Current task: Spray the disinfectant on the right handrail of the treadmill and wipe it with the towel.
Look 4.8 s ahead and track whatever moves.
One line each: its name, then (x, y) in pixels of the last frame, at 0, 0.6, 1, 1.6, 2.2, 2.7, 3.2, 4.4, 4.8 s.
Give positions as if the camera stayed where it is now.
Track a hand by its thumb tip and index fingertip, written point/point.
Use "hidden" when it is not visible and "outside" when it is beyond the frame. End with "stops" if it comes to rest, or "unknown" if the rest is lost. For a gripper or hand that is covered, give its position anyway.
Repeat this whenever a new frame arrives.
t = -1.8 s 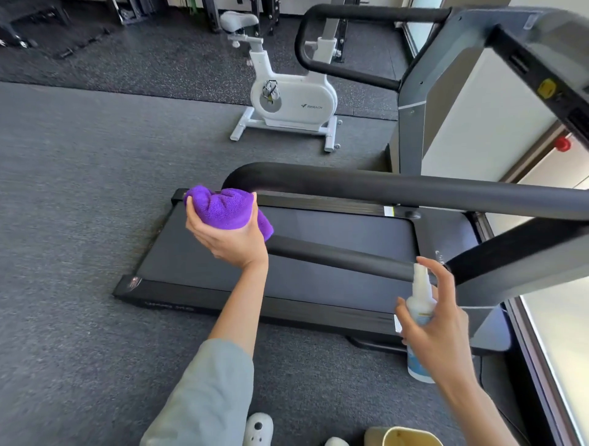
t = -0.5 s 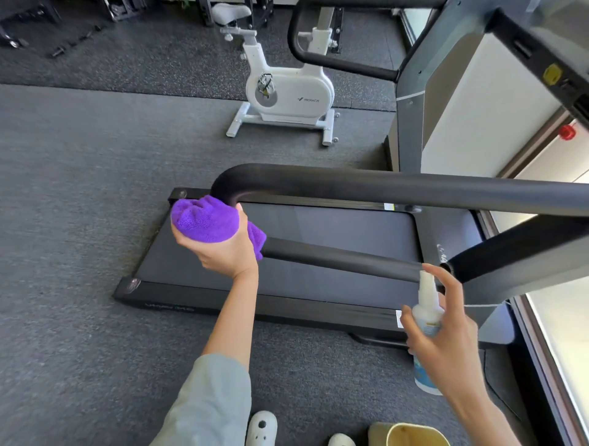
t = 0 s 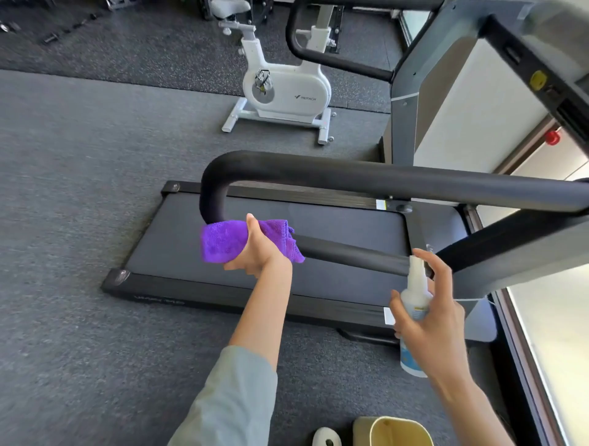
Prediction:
purple towel: (241, 239) (339, 261) (396, 275) (228, 239) (224, 156) (303, 160) (467, 169) (269, 158) (263, 214)
disinfectant spray bottle: (416, 315) (494, 345) (514, 356) (399, 292) (384, 284) (411, 282) (469, 304) (437, 293) (425, 300)
left hand: (245, 211)/(226, 247) (349, 234)/(326, 262) (390, 243)/(366, 265) (234, 212)/(212, 234) (246, 151)/(228, 117) (365, 174)/(341, 119) (541, 191)/(495, 140) (327, 160)/(268, 126) (263, 182)/(223, 194)
right hand: (391, 296)/(408, 258) (463, 323)/(493, 289) (481, 331)/(516, 297) (382, 276)/(396, 238) (367, 267)/(383, 229) (392, 264)/(415, 226) (447, 285)/(477, 248) (414, 275)/(442, 237) (401, 282)/(422, 243)

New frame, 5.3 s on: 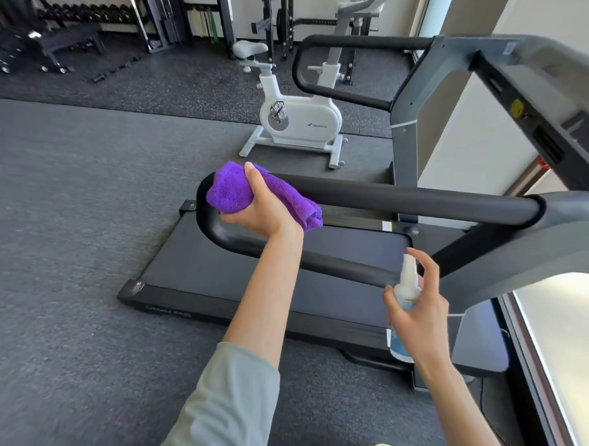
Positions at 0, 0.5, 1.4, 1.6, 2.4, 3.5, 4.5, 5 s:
purple towel: (258, 191) (355, 203) (404, 215) (351, 203) (203, 226) (219, 245) (246, 244) (345, 263)
disinfectant spray bottle: (406, 305) (448, 314) (516, 349) (484, 330) (371, 287) (347, 293) (390, 300) (423, 323)
left hand: (251, 161)/(235, 189) (357, 171)/(329, 201) (414, 178)/(371, 197) (342, 167)/(318, 191) (214, 204)/(187, 211) (235, 227)/(193, 235) (285, 233)/(263, 228) (387, 263)/(366, 255)
right hand: (388, 292)/(401, 257) (430, 297)/(450, 262) (493, 324)/(527, 292) (463, 309)/(492, 275) (354, 272)/(369, 236) (332, 280)/(343, 246) (371, 287)/(385, 253) (403, 308)/(419, 274)

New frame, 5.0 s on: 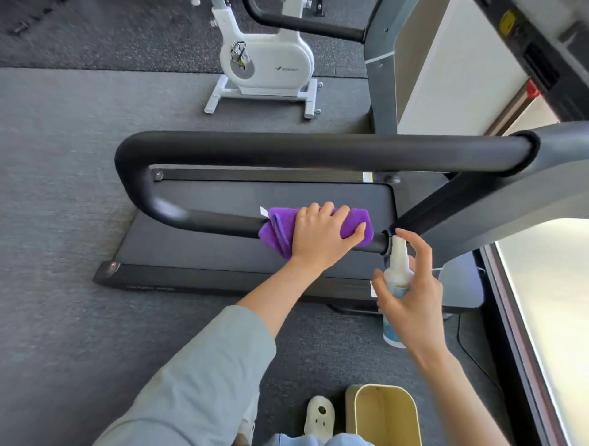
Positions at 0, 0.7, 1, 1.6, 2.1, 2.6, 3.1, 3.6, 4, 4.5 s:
purple towel: (315, 228) (270, 222) (340, 233) (267, 226) (252, 223) (338, 234) (215, 217) (256, 228) (407, 145) (376, 146)
disinfectant spray bottle: (397, 290) (411, 286) (438, 297) (407, 282) (380, 271) (435, 300) (354, 275) (373, 303) (544, 318) outside
left hand: (359, 224)/(337, 217) (311, 214)/(293, 210) (382, 253)/(375, 218) (296, 243)/(287, 206) (300, 237)/(277, 204) (381, 248)/(361, 215) (239, 244)/(231, 198) (293, 244)/(279, 196) (511, 172)/(459, 59) (449, 178)/(416, 121)
right hand: (377, 274)/(392, 237) (391, 270)/(414, 233) (418, 279)/(443, 243) (390, 265)/(411, 228) (367, 254)/(385, 218) (418, 279)/(445, 246) (340, 256)/(359, 217) (362, 274)/(396, 239) (513, 273)/outside (564, 229)/outside

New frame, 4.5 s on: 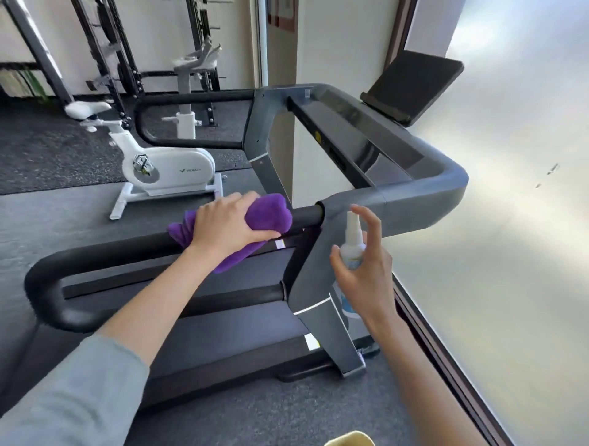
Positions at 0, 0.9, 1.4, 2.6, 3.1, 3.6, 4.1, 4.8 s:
purple towel: (237, 226) (259, 215) (185, 237) (130, 245) (152, 242) (353, 199) (362, 199) (359, 208)
disinfectant spray bottle: (352, 263) (327, 252) (325, 254) (256, 259) (279, 259) (409, 263) (428, 248) (430, 264)
left hand: (282, 235)/(259, 207) (303, 218)/(284, 183) (229, 242)/(207, 214) (176, 247)/(153, 221) (195, 235)/(164, 208) (401, 208)/(375, 175) (409, 203)/(388, 171) (387, 228)/(394, 187)
right hand: (337, 248)/(350, 212) (309, 238)/(319, 201) (307, 239)/(318, 204) (233, 248)/(235, 211) (259, 248)/(265, 211) (394, 239)/(420, 211) (417, 224)/(446, 195) (421, 241)/(454, 210)

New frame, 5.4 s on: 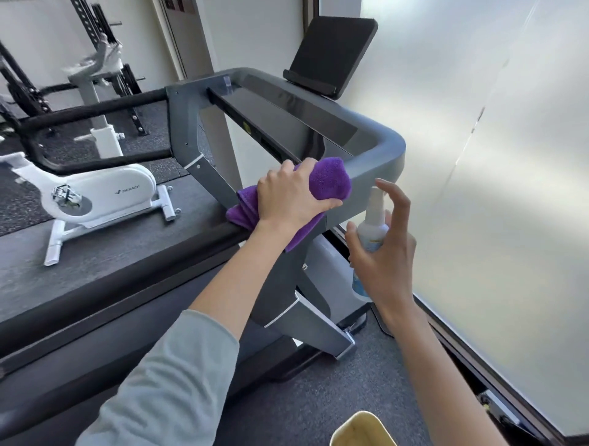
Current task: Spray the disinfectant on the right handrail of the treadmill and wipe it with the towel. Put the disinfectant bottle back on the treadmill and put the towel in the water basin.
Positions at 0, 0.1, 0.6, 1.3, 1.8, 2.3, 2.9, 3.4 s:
purple towel: (293, 199) (281, 204) (314, 181) (276, 200) (278, 201) (275, 200) (326, 254) outside
disinfectant spray bottle: (370, 243) (366, 248) (374, 245) (340, 107) (332, 127) stops
left hand: (344, 200)/(309, 167) (329, 204)/(293, 173) (361, 179)/(329, 167) (324, 187)/(289, 180) (323, 185)/(288, 179) (322, 183)/(291, 161) (337, 213)/(353, 172) (418, 431)/(422, 421)
right hand: (354, 223)/(377, 185) (349, 228)/(370, 191) (356, 226)/(379, 189) (328, 101)/(339, 61) (315, 123)/(338, 75) (312, 130)/(325, 124) (343, 239)/(348, 215) outside

